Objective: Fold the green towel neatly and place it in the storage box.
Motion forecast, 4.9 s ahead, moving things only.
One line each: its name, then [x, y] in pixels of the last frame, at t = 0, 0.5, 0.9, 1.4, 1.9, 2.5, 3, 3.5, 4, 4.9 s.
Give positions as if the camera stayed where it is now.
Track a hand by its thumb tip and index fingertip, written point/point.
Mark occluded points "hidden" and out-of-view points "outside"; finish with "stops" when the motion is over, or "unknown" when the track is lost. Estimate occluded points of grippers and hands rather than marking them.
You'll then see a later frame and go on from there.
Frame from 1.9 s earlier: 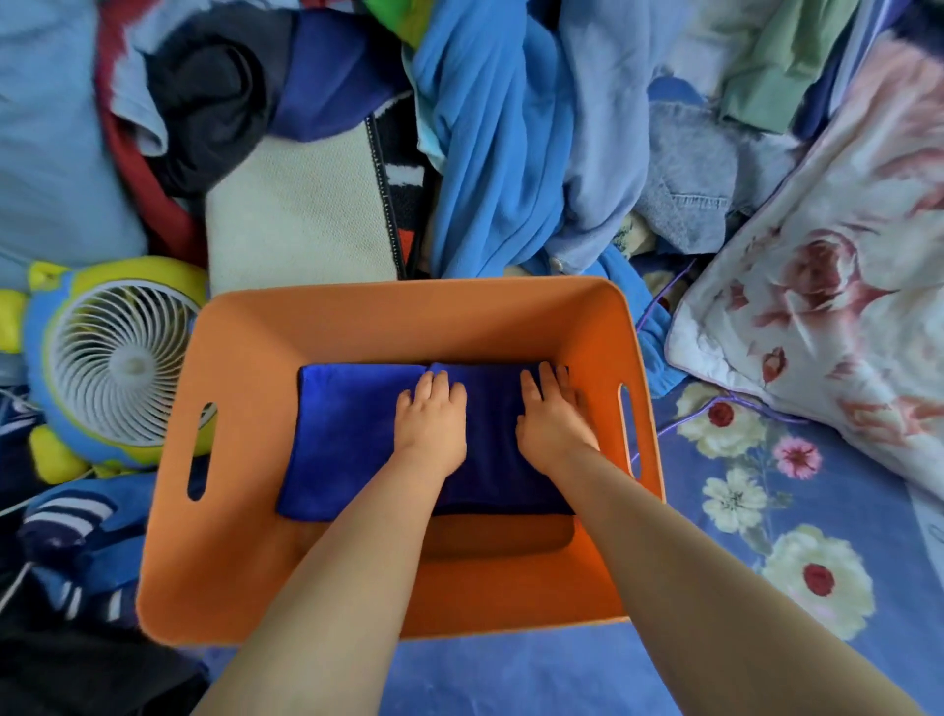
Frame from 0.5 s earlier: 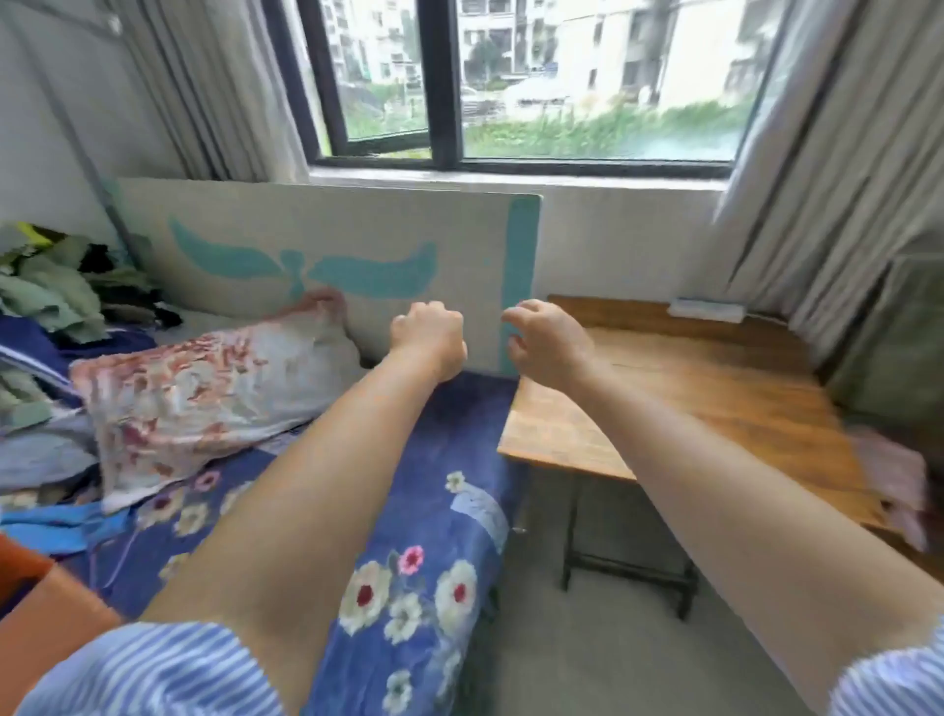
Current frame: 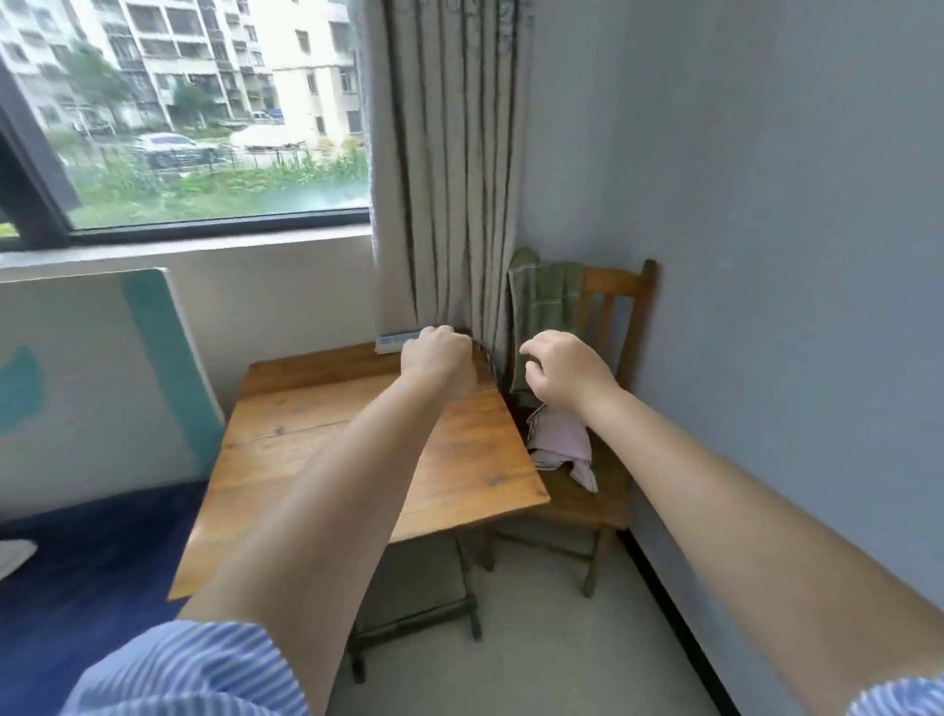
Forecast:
green striped towel: [543, 307] [543, 307] [543, 307] [543, 307] [545, 307] [527, 287] [426, 345] [350, 366] [346, 420] [333, 423]
left hand: [458, 361]/[456, 356] [532, 274]/[527, 277] [501, 249]/[499, 254] [515, 267]/[508, 274] [516, 277]/[518, 282] [478, 244]/[481, 252] [332, 273]/[334, 282] [225, 313]/[234, 318] [263, 410]/[268, 419] [249, 425]/[242, 428]
right hand: [532, 361]/[523, 352] [619, 272]/[610, 266] [592, 243]/[590, 241] [578, 257]/[589, 272] [576, 265]/[577, 272] [559, 241]/[562, 246] [464, 246]/[465, 253] [389, 280]/[384, 281] [396, 443]/[386, 428] [393, 401]/[394, 404]

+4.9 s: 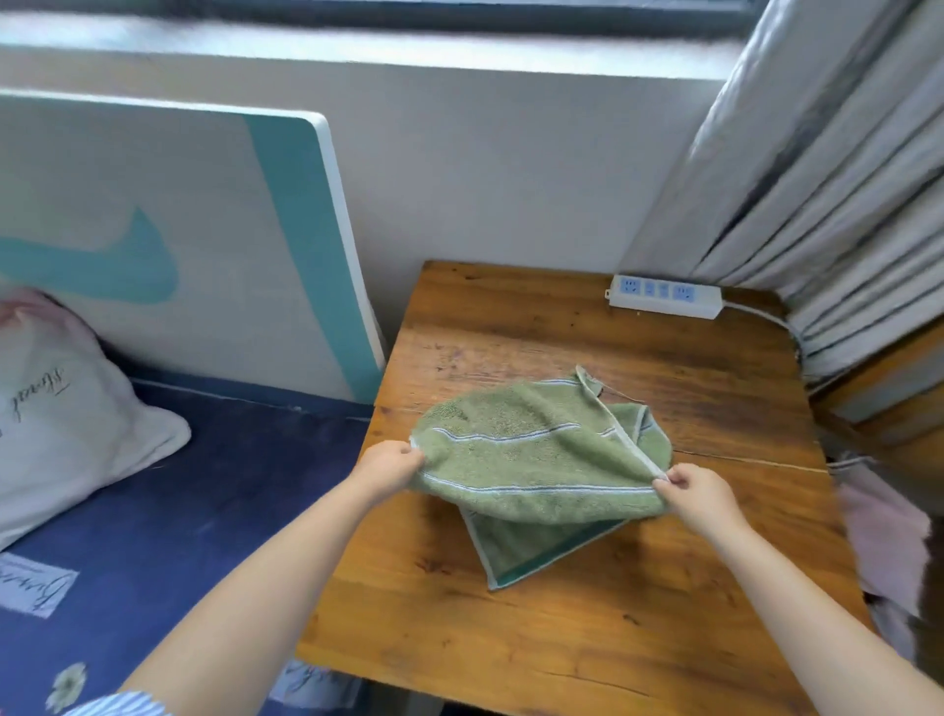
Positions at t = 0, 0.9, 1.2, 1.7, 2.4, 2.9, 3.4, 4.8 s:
green striped towel: [538, 465] [559, 204] [544, 345] [531, 462] [529, 516] [528, 498] [538, 474] [511, 245]
left hand: [417, 452]/[408, 471] [392, 106]/[400, 127] [413, 333]/[412, 349] [404, 540]/[394, 554] [415, 454]/[416, 456] [431, 411]/[439, 402] [467, 362]/[469, 366] [367, 85]/[331, 88]
right hand: [655, 481]/[660, 494] [766, 80]/[753, 99] [696, 352]/[688, 362] [675, 605]/[672, 606] [633, 463]/[625, 464] [614, 415]/[601, 418] [614, 376]/[609, 378] [732, 148]/[720, 134]

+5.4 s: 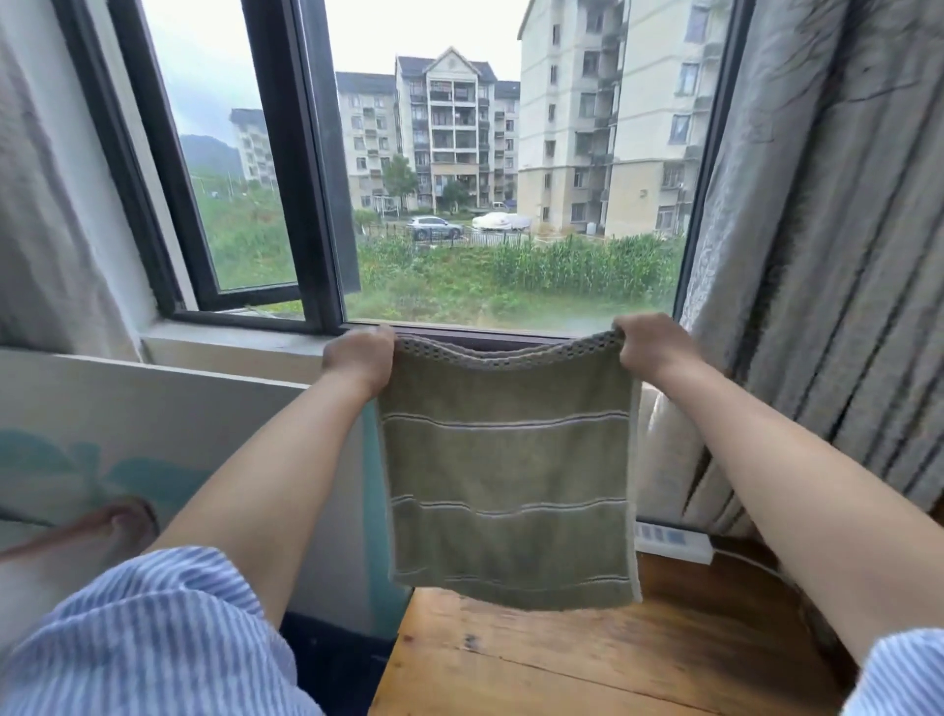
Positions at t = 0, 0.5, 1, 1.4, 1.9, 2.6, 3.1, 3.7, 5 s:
green striped towel: [510, 472] [507, 469] [544, 471] [545, 475] [535, 656] outside outside outside outside
left hand: [368, 339]/[376, 337] [381, 370]/[390, 375] [432, 391]/[437, 396] [441, 450]/[445, 453] outside [434, 709]/[440, 708] [508, 619]/[507, 597] [470, 594]/[464, 574] outside
right hand: [645, 338]/[625, 338] [645, 383]/[626, 380] [650, 394]/[637, 386] [658, 468]/[643, 462] outside outside [547, 639]/[546, 610] [623, 615]/[624, 592] outside

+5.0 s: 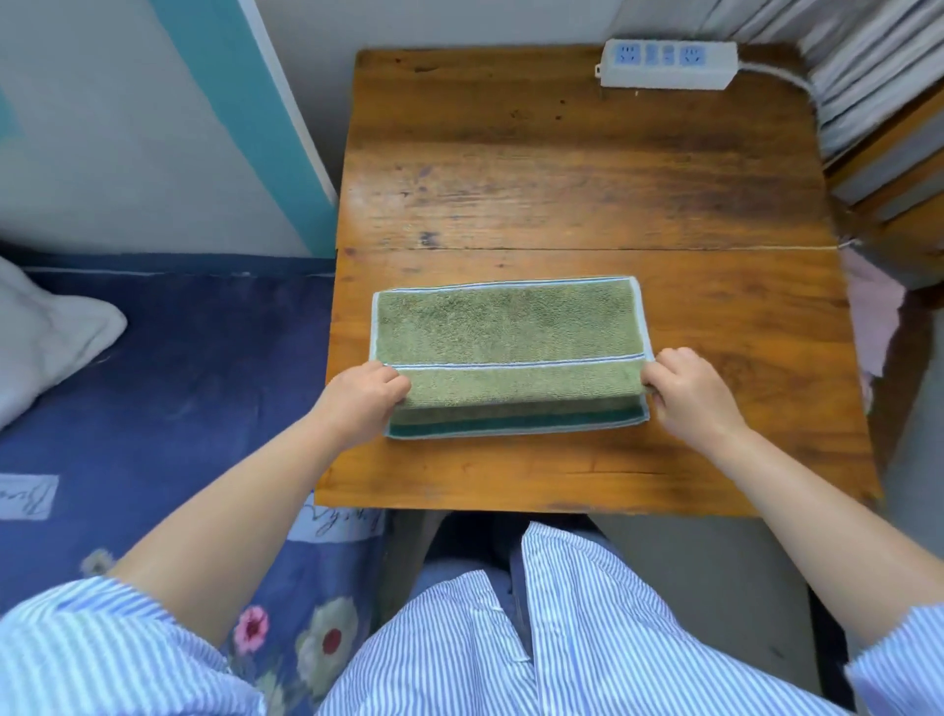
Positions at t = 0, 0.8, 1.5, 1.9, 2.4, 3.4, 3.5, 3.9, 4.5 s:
green striped towel: [512, 354] [510, 363] [507, 373] [514, 368] [544, 371] [662, 344] [661, 350] [650, 382] [631, 388]
left hand: [354, 428]/[377, 417] [422, 425]/[413, 429] [430, 328]/[412, 296] [470, 319]/[452, 288] [614, 312]/[628, 300] [669, 206]/[678, 201] [651, 224]/[659, 220] [560, 376]/[583, 371] [507, 426]/[530, 415]
right hand: [677, 395]/[660, 391] [633, 423]/[637, 431] [569, 310]/[581, 277] [620, 357]/[647, 336] [617, 396]/[640, 387] [816, 263]/[798, 256] [799, 279]/[784, 268] [727, 430]/[707, 410] [653, 507]/[644, 482]

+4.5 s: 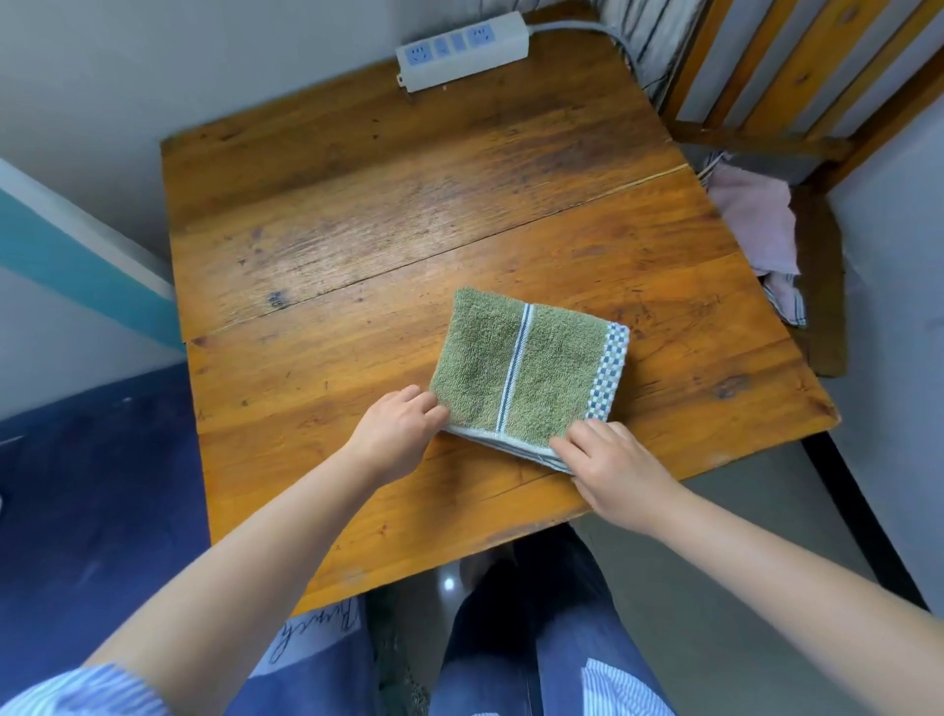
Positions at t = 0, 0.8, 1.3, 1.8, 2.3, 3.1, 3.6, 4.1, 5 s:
green striped towel: [528, 376] [532, 379] [536, 382] [537, 381] [537, 394] hidden hidden hidden hidden
left hand: [409, 467]/[422, 447] [486, 383]/[448, 342] [452, 408]/[413, 385] [444, 400]/[415, 395] [428, 430]/[430, 423] unknown
right hand: [593, 498]/[570, 475] [594, 347]/[604, 303] [469, 287]/[457, 301] [463, 279]/[461, 272] [488, 327]/[478, 318] unknown

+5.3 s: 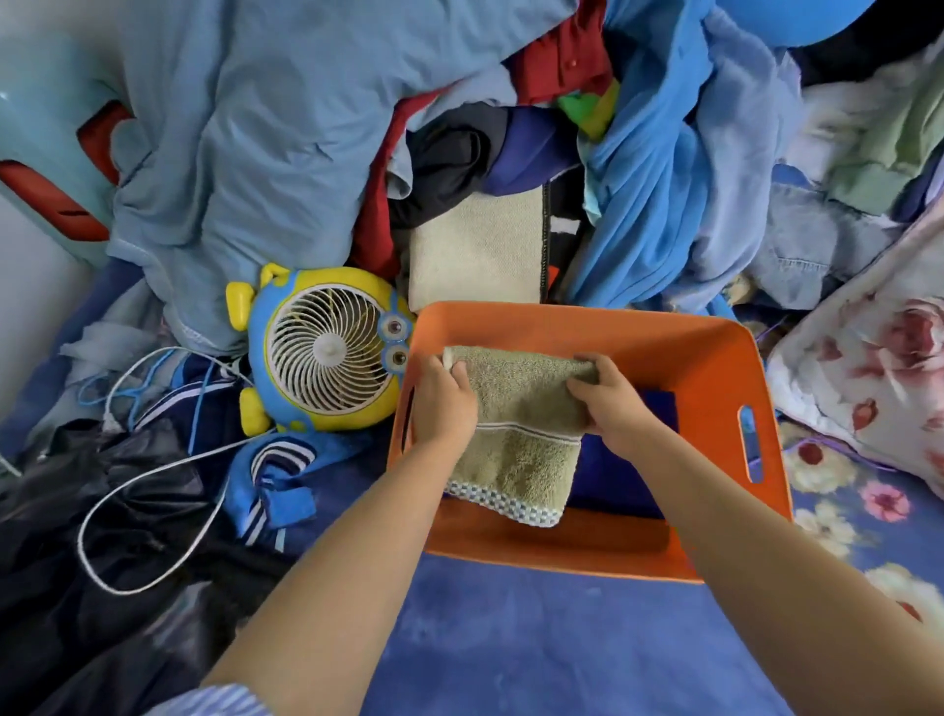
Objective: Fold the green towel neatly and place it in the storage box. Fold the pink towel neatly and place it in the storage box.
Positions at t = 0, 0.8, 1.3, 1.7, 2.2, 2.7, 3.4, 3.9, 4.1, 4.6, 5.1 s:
green striped towel: [516, 433] [498, 424] [508, 437] [508, 437] [508, 437] [508, 437] hidden hidden hidden hidden hidden
left hand: [451, 358]/[443, 368] [482, 414]/[469, 378] [464, 423]/[470, 390] [497, 364]/[488, 351] unknown
right hand: [561, 379]/[565, 358] [509, 431]/[517, 390] [534, 455]/[527, 414] [658, 352]/[638, 343] unknown

